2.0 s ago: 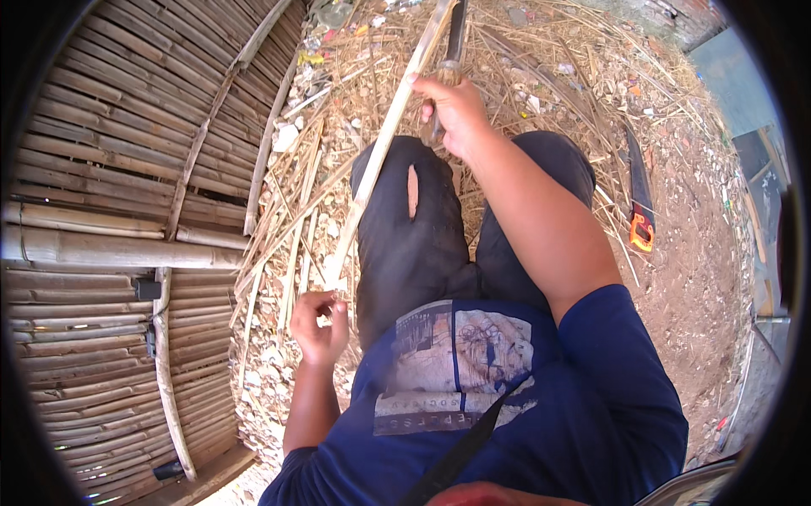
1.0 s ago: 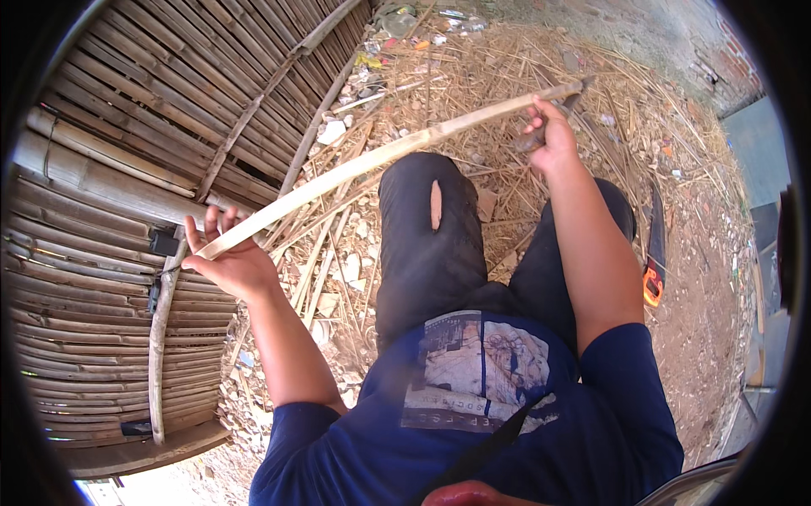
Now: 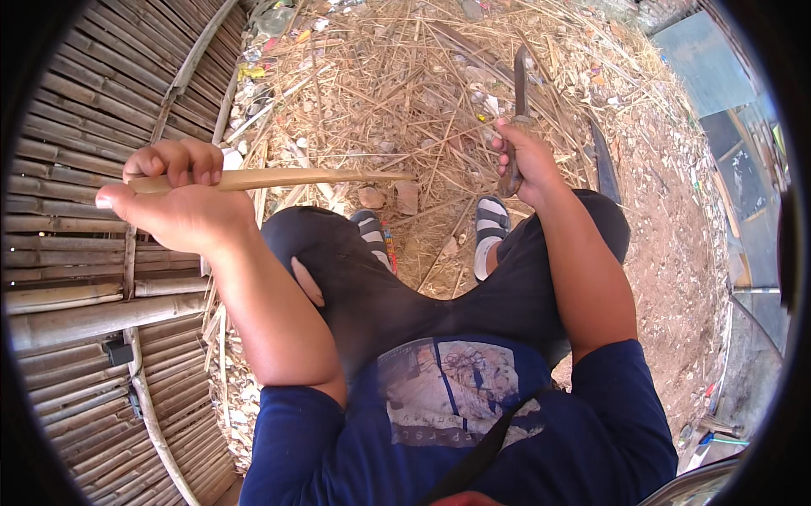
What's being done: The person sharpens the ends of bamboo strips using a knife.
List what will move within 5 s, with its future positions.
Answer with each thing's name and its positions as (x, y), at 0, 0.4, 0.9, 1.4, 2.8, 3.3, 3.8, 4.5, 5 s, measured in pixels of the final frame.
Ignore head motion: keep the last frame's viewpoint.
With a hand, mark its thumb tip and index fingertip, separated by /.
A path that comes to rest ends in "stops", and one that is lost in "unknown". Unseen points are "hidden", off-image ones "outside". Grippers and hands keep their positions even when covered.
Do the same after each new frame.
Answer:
long bamboo strip: (285, 177) (307, 148) (299, 141) (302, 157) (294, 117) (304, 135) (305, 136) (305, 143) (307, 146)
long knife with wooden handle: (521, 111) (482, 97) (450, 98) (434, 102) (366, 155) (328, 160) (318, 147) (344, 150) (356, 155)
left hand: (89, 208)/(157, 168) (100, 182)/(175, 144) (165, 107)/(197, 112) (158, 120)/(191, 125) (156, 80)/(173, 82) (138, 107)/(153, 104) (140, 87)/(151, 106) (132, 106)/(149, 127) (133, 107)/(149, 128)
right hand: (497, 123)/(500, 135) (462, 120)/(466, 130) (450, 147)/(470, 132) (441, 148)/(455, 140) (379, 205)/(389, 194) (359, 212)/(366, 195) (354, 200)/(359, 186) (367, 200)/(371, 187) (375, 203)/(379, 189)

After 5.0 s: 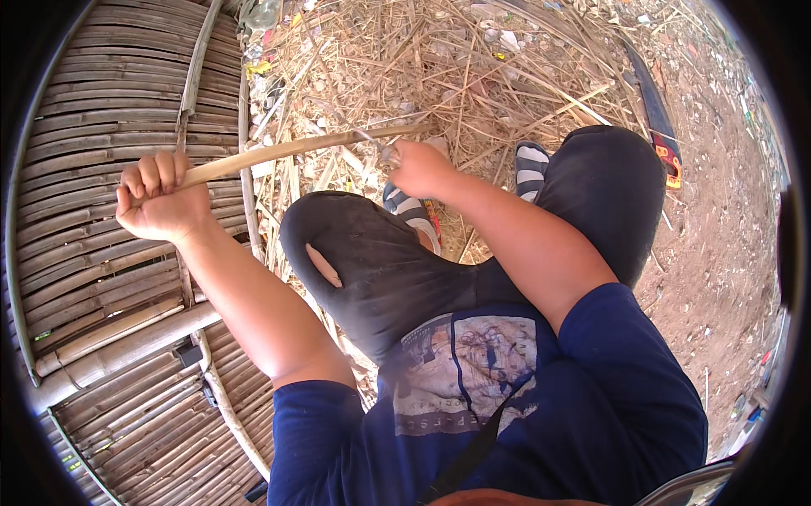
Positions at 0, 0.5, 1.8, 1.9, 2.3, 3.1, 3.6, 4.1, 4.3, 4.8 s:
long bamboo strip: (291, 148) (293, 146) (297, 137) (297, 134) (300, 137) (300, 128) (300, 130) (297, 135) (302, 130) (311, 122)
long knife with wooden handle: (361, 132) (370, 130) (324, 136) (321, 137) (351, 131) (371, 140) (361, 139) (300, 143) (391, 129) (388, 124)
left hand: (120, 184)/(142, 192) (122, 181)/(139, 191) (120, 167)/(137, 177) (119, 161)/(136, 173) (121, 167)/(136, 174) (125, 168)/(135, 158) (120, 160)/(132, 147) (112, 165)/(127, 156) (116, 158)/(131, 147) (116, 141)/(134, 133)
right hand: (392, 176)/(395, 160) (394, 175)/(396, 163) (373, 178)/(377, 158) (373, 181)/(375, 159) (387, 176)/(389, 160) (394, 177)/(399, 157) (387, 178)/(390, 161) (359, 189)/(356, 166) (400, 172)/(402, 156) (397, 165)/(401, 149)

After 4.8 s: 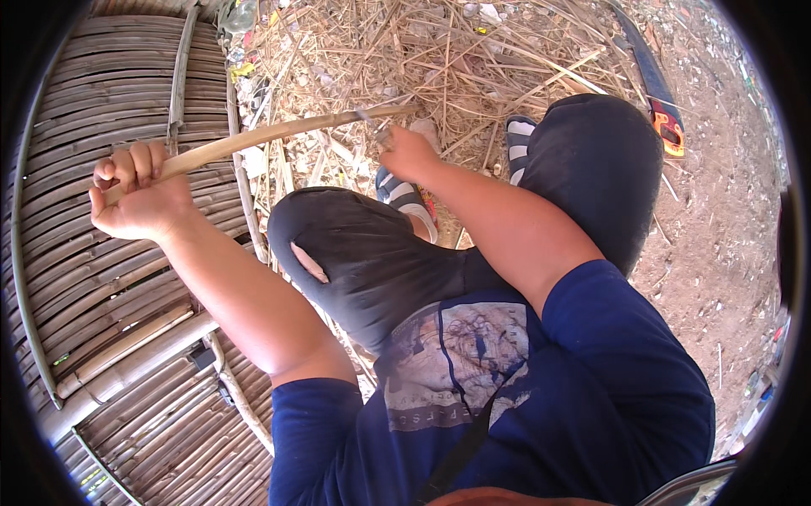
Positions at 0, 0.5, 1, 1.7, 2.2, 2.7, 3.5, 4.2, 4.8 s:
long bamboo strip: (274, 132) (270, 135) (266, 141) (270, 134) (270, 134) (266, 138) (270, 138) (260, 141) (259, 140)
long knife with wooden handle: (364, 116) (340, 127) (309, 131) (367, 120) (352, 118) (316, 127) (367, 120) (306, 130) (307, 119)
right hand: (378, 156)/(381, 140) (370, 166)/(373, 145) (356, 174)/(355, 153) (380, 158)/(389, 145) (375, 162)/(384, 146) (357, 168)/(362, 150) (376, 158)/(383, 143) (356, 172)/(358, 151) (355, 163)/(359, 146)

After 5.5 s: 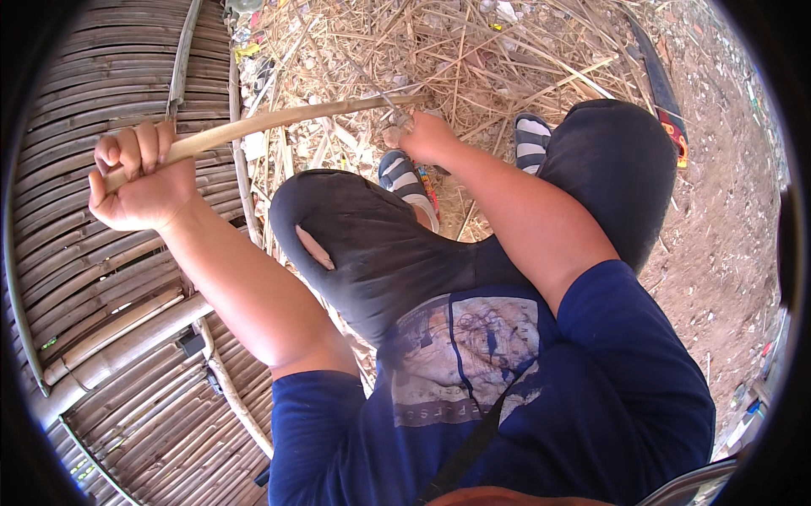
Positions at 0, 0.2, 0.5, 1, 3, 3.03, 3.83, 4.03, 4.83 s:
long knife with wooden handle: (388, 104) (334, 110) (390, 106) (363, 104) (367, 109) (354, 107) (342, 103) (395, 103) (335, 109)
right hand: (397, 141)/(401, 127) (368, 148)/(373, 132) (401, 149)/(402, 135) (385, 148)/(390, 132) (385, 148)/(391, 135) (379, 149)/(385, 135) (381, 148)/(385, 133) (404, 144)/(411, 132) (375, 154)/(380, 135)

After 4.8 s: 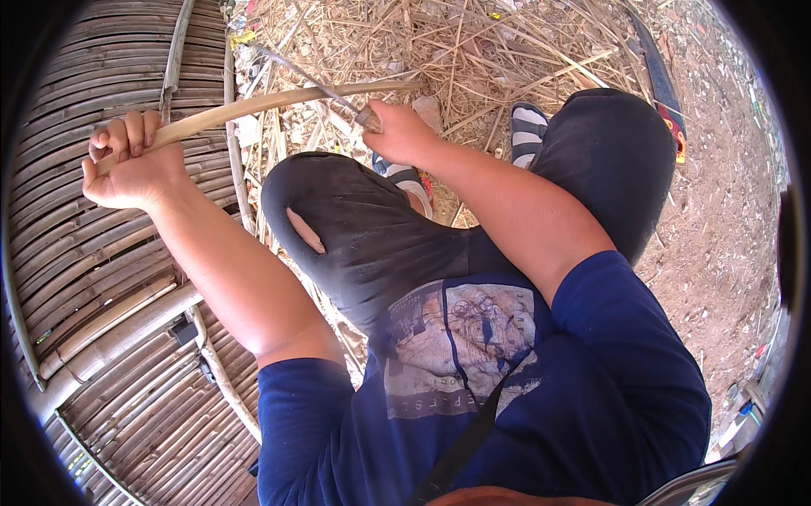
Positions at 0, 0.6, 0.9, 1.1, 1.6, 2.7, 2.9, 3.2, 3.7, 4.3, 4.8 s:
long knife with wooden handle: (329, 92) (319, 93) (367, 94) (266, 107) (375, 92) (371, 95) (362, 97) (346, 92) (332, 94) (349, 95) (338, 95)
left hand: (89, 157)/(105, 145) (90, 158)/(105, 145) (93, 153)/(110, 140) (90, 158)/(105, 146) (97, 167)/(111, 155) (95, 172)/(108, 157) (94, 170)/(108, 156) (92, 165)/(105, 152) (93, 172)/(107, 158) stops
right hand: (368, 138)/(374, 120) (365, 141)/(373, 123) (381, 132)/(387, 117) (334, 152)/(334, 132) (391, 136)/(396, 122) (389, 136)/(393, 119) (385, 136)/(388, 118) (375, 138)/(385, 120) (372, 139)/(376, 121) (377, 137)/(384, 123) (373, 141)/(380, 127)

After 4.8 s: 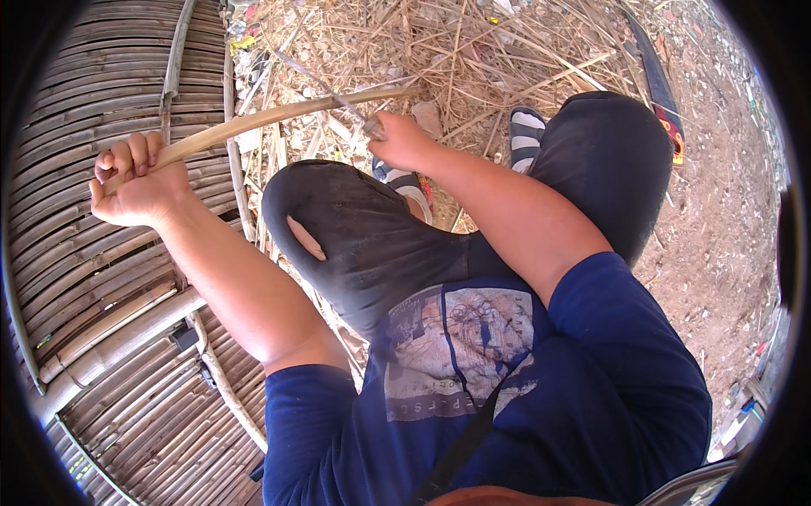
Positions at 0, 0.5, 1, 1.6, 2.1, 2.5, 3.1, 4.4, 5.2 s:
long bamboo strip: (271, 115) (270, 113) (271, 112) (273, 118) (273, 107) (276, 94) (245, 137) (319, 92) (340, 71)
long knife with wooden handle: (338, 100) (314, 106) (306, 106) (285, 127) (289, 129) (354, 103) (366, 85) outside (246, 107)
left hand: (96, 179)/(110, 164) (96, 172)/(109, 158) (94, 172)/(107, 159) (102, 182)/(112, 171) (112, 180)/(116, 159) (104, 156)/(110, 140) (120, 199)/(130, 192) (244, 339)/(220, 329) (355, 310)/(331, 297)
right hand: (374, 146)/(380, 132) (362, 148)/(367, 131) (355, 150)/(362, 132) (349, 160)/(350, 141) (353, 159)/(353, 138) (375, 142)/(377, 125) (384, 135)/(389, 126) (339, 57)/(324, 31) (339, 165)/(312, 133)

